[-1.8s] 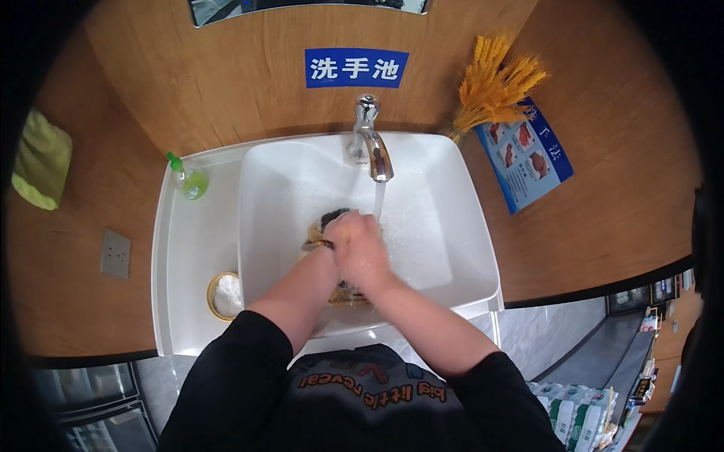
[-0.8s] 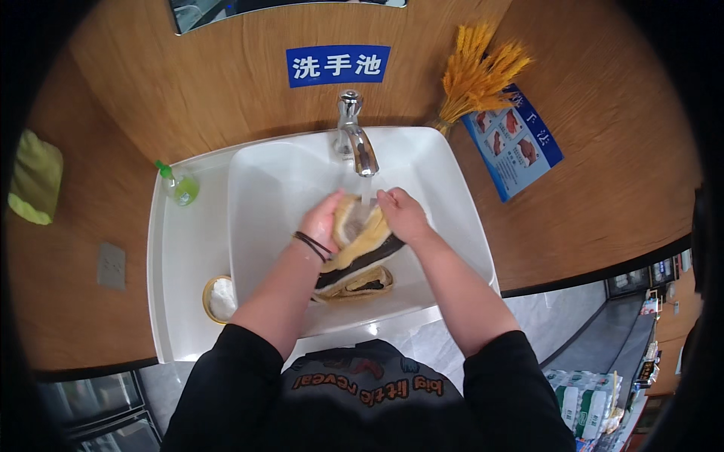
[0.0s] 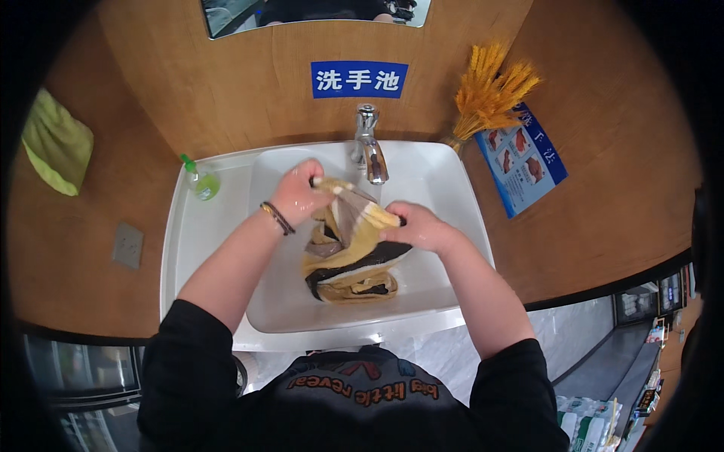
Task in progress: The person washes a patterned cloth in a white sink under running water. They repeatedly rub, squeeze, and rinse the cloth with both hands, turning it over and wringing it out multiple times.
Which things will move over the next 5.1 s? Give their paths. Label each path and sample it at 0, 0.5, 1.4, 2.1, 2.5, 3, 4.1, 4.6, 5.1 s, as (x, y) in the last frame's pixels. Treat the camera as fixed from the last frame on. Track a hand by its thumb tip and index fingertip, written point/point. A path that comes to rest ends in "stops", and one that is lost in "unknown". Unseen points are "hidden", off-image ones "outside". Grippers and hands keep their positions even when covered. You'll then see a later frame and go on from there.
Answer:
yellow and black striped cloth: (352, 241) (345, 232) (361, 264) (358, 268) (357, 267) (363, 259) (371, 240) (363, 254) (360, 258)
left hand: (333, 197)/(318, 185) (305, 188)/(323, 186) (356, 211)/(370, 213) (361, 215)/(375, 220) (360, 218)/(375, 220) (362, 211)/(377, 219) (350, 229)/(350, 225) (343, 206)/(359, 211) (347, 210)/(362, 218)
right hand: (382, 236)/(385, 223) (382, 206)/(380, 195) (360, 202)/(367, 198) (359, 211)/(365, 210) (363, 216)/(368, 211) (374, 201)/(376, 198) (423, 188)/(407, 190) (376, 225)/(379, 211) (341, 229)/(347, 217)

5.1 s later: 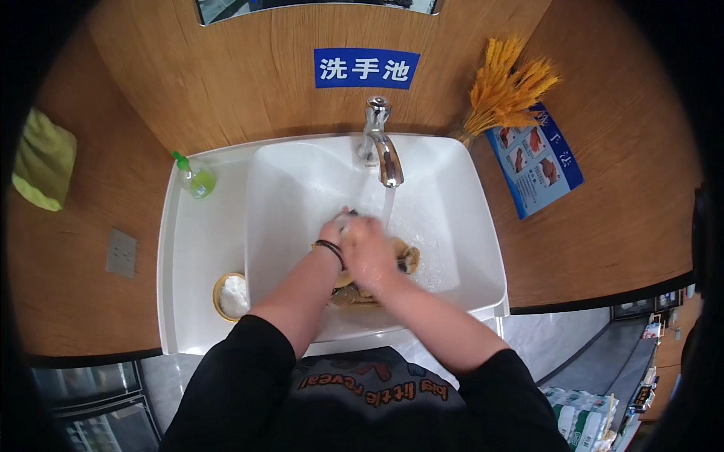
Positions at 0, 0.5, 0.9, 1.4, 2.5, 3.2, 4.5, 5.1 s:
yellow and black striped cloth: (364, 260) (363, 274) (367, 275) (371, 267) (372, 262) (393, 229) (373, 243) (345, 251)
left hand: (349, 208)/(365, 216) (358, 212)/(371, 217) (361, 216)/(372, 219) (374, 211)/(386, 216) (374, 211)/(385, 221) (357, 248)/(354, 232) (343, 255)/(347, 235) (347, 204)/(360, 210)
right hand: (345, 230)/(351, 217) (356, 218)/(363, 211) (359, 223)/(365, 215) (378, 213)/(386, 205) (388, 204)/(396, 199) (461, 142)/(450, 143) (406, 224)/(399, 211) (332, 242)/(338, 223)

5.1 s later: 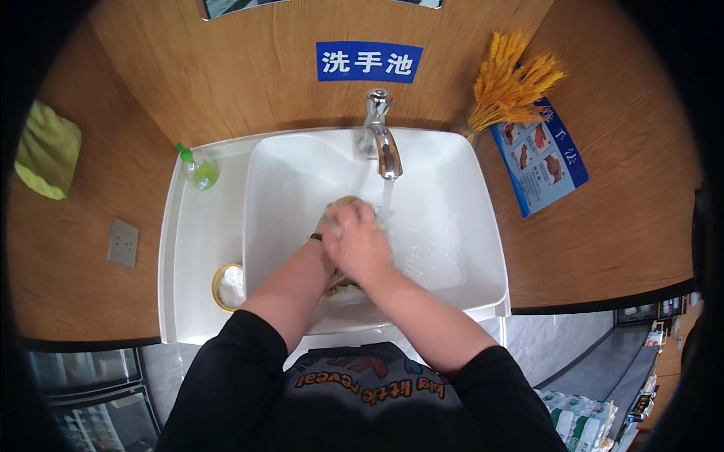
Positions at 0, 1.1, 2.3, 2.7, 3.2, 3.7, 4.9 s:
yellow and black striped cloth: (345, 243) (363, 259) (380, 244) (382, 255) (365, 242) (358, 244) (370, 252)
left hand: (349, 196)/(362, 202) (362, 197)/(374, 205) (321, 224)/(335, 212) (325, 245)/(314, 222) (330, 197)/(351, 207) (342, 198)/(357, 205) (336, 235)/(329, 226)
right hand: (332, 233)/(339, 214) (365, 190)/(372, 192) (402, 236)/(399, 239) (378, 270)/(371, 250) (363, 227)/(360, 207) (330, 239)/(339, 219) (361, 222)/(368, 215)

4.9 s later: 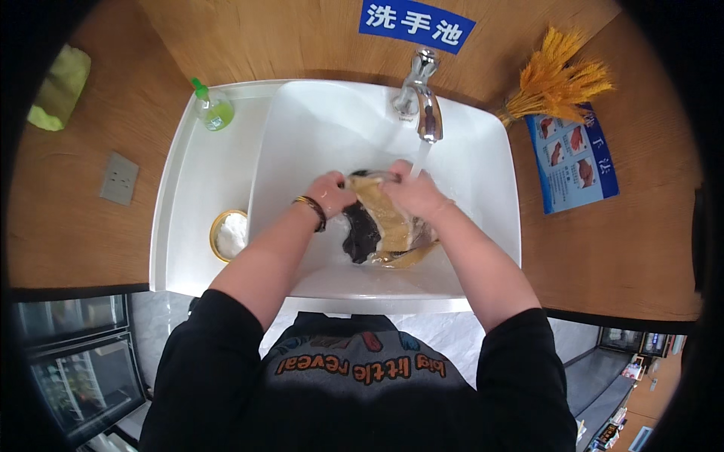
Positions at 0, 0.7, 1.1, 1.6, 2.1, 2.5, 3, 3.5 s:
yellow and black striped cloth: (385, 219) (366, 217) (362, 206) (368, 209) (385, 215) (381, 222) (390, 222) (387, 231)
left hand: (352, 195)/(344, 185) (334, 179)/(318, 172) (320, 149)/(342, 164) (356, 156)/(372, 157) (362, 159)/(377, 164) (381, 164)/(395, 169) (391, 167)/(401, 176) (366, 191)/(364, 177)
right hand: (381, 186)/(389, 180) (358, 187)/(361, 172) (351, 169)/(348, 152) (362, 161)/(370, 160) (347, 180)/(359, 171) (375, 167)/(380, 166) (399, 161)/(402, 160) (413, 218)/(414, 219)

